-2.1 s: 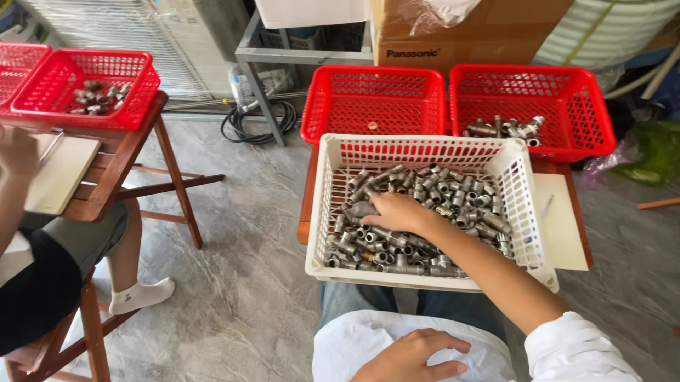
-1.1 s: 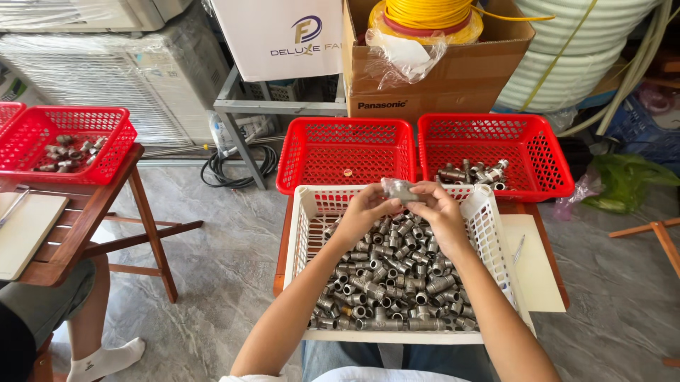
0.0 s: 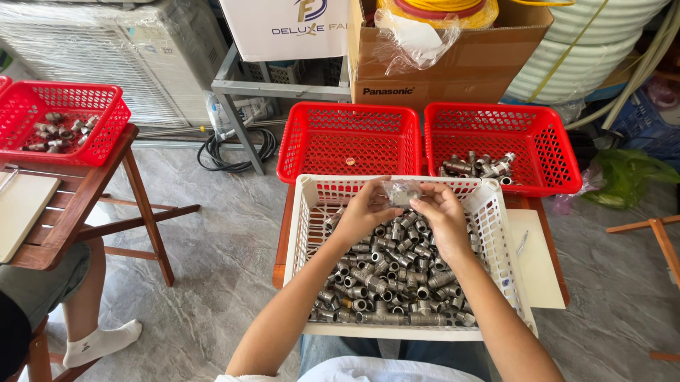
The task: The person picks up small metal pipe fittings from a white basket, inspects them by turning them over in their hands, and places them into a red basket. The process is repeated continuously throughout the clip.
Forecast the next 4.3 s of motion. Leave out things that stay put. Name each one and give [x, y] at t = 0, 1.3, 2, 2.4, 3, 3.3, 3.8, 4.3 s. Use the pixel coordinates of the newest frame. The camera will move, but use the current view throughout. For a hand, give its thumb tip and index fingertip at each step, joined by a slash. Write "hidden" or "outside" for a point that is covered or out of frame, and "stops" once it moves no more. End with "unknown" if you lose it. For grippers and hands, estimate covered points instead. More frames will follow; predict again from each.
metal fitting in clear plastic wrap: [402, 192] [395, 205] [400, 208] [401, 205] [397, 203] [394, 204] [395, 198] [396, 194]
left hand: [413, 209]/[399, 167] [417, 221]/[406, 193] [415, 224]/[405, 194] [411, 224]/[399, 196] [412, 218]/[402, 194] [413, 218]/[405, 187] [413, 215]/[404, 175] [413, 207]/[404, 174]
right hand: [407, 199]/[419, 183] [416, 187]/[397, 202] [418, 189]/[408, 197] [422, 188]/[412, 196] [419, 194]/[407, 199] [416, 198]/[404, 203] [406, 195]/[401, 202] [401, 204]/[405, 191]

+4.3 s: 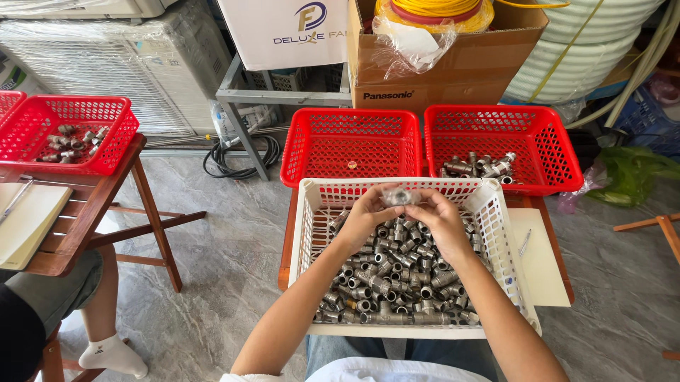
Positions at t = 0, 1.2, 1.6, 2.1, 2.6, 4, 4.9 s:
metal fitting in clear plastic wrap: [397, 196] [510, 157] [490, 170] stops
blue ballpoint pen: [524, 244] [524, 244] [524, 244] [555, 259] [587, 258] [529, 253] [519, 247]
left hand: [413, 207]/[404, 176] [436, 248]/[443, 236] [489, 321]/[494, 310] outside [562, 339]/[564, 296] outside [377, 297]/[371, 265]
right hand: [402, 205]/[406, 192] [512, 143]/[531, 138] [538, 180]/[544, 176] [564, 243]/[555, 220] [557, 235]/[557, 242] [536, 232]/[531, 219] [362, 226]/[359, 215]

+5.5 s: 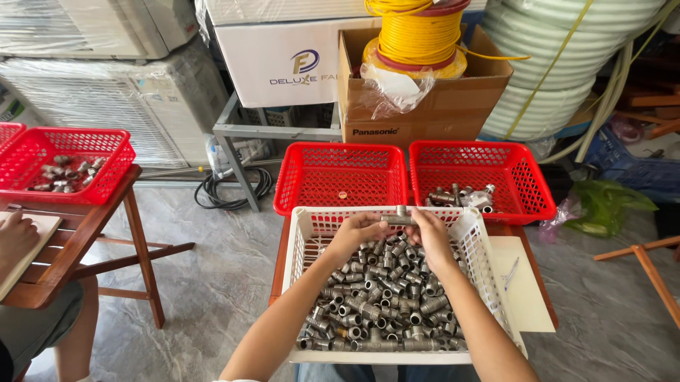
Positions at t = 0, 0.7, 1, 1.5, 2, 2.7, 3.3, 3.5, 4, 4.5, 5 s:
metal tee fitting: [398, 219] [391, 221] [388, 223] [386, 223] [386, 224] [383, 224] [382, 220] [382, 221] [380, 232] [382, 234] [384, 225]
left hand: [394, 220]/[390, 213] [386, 213]/[387, 210] [386, 218]/[386, 207] [387, 224]/[384, 207] [387, 227]/[383, 209] [387, 226]/[384, 208] [390, 218]/[384, 208] [391, 221]/[382, 210] [392, 235]/[387, 221] stops
right hand: [409, 205]/[402, 216] [399, 213]/[398, 214] [399, 215]/[399, 209] [394, 219]/[395, 207] [393, 223]/[394, 211] [390, 223]/[392, 209] [387, 225]/[392, 206] [389, 224]/[392, 207] [379, 234]/[374, 226] [379, 232]/[375, 224] [395, 225]/[401, 206]

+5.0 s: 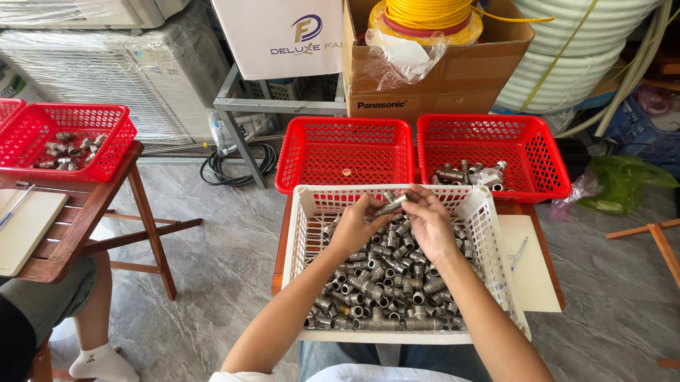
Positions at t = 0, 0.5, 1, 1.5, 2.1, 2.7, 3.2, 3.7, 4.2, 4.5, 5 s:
metal tee fitting: [391, 204] [404, 207] [492, 176] [489, 180] hidden hidden hidden hidden hidden hidden hidden
metal tee fitting with nut: hidden hidden hidden hidden hidden hidden hidden [366, 292] [378, 221] [387, 201] [380, 202]
blue ballpoint pen: [517, 255] [517, 255] [517, 255] [517, 255] [583, 248] [573, 262] [526, 276] [519, 275] stops
left hand: [398, 216]/[386, 201] [412, 225]/[405, 207] [433, 252]/[439, 238] outside/[539, 374] [567, 356]/[567, 305] [540, 347]/[546, 310] outside outside [387, 236]/[375, 186] [388, 202]/[386, 196] [381, 202]/[379, 194]
right hand: [402, 204]/[409, 184] [406, 205]/[406, 193] [504, 157]/[510, 148] [515, 237]/[533, 231] [548, 241]/[546, 248] [544, 245]/[552, 257] [532, 259]/[513, 241] [361, 306]/[375, 297] [382, 223]/[382, 214] [394, 200]/[392, 192] [388, 207]/[387, 195]

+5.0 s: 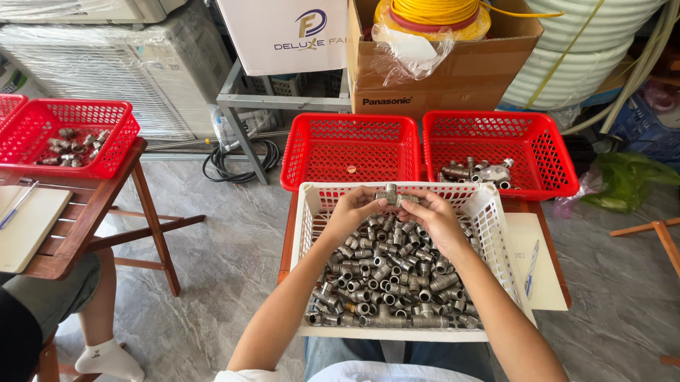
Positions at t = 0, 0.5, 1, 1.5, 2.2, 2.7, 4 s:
metal tee fitting with nut: [393, 196] [393, 198] [391, 197] [389, 197] [381, 203] [382, 220] [395, 201]
left hand: [395, 196]/[392, 188] [396, 206]/[392, 186] [389, 200]/[386, 181] [386, 200]/[381, 181] [398, 207]/[387, 187] [409, 226]/[402, 206] [394, 208]/[386, 190]
right hand: [400, 202]/[399, 190] [409, 191]/[409, 186] [409, 193]/[409, 185] [402, 201]/[408, 186] [390, 212]/[386, 194] [379, 226]/[368, 212] [414, 202]/[418, 186]

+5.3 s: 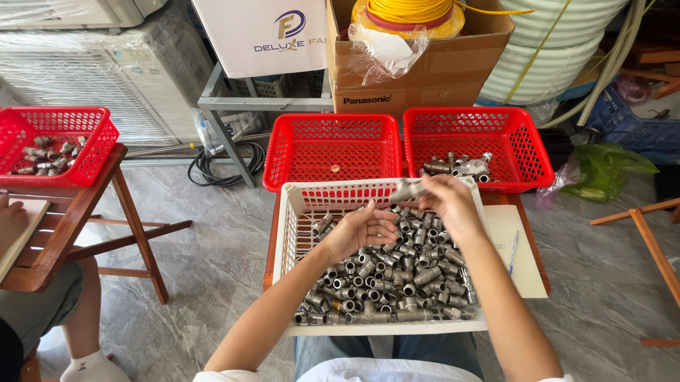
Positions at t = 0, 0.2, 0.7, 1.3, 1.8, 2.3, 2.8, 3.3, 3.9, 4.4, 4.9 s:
metal tee fitting with nut: [409, 191] [455, 152] [477, 144] stops
metal tee fitting: hidden hidden hidden hidden hidden hidden hidden [437, 266] [406, 233] [374, 195] [371, 194]
blue ballpoint pen: [513, 254] [513, 254] [513, 254] [570, 215] [560, 243] [548, 243] [504, 245] [492, 238] stops
left hand: [381, 194]/[407, 213] [392, 202]/[410, 221] [453, 285]/[463, 285] [558, 354]/[544, 297] [517, 326]/[525, 287] [511, 329]/[524, 288] outside outside [373, 278]/[373, 253] [380, 202]/[372, 182] [375, 199]/[369, 181]
right hand: [418, 173]/[420, 176] [463, 131]/[477, 136] [499, 151]/[506, 146] [549, 226]/[540, 210] [524, 226]/[524, 232] [522, 230]/[523, 235] [516, 244]/[501, 221] [429, 277]/[435, 269] [410, 247]/[414, 232] [377, 192]/[378, 181] [373, 201]/[379, 187]

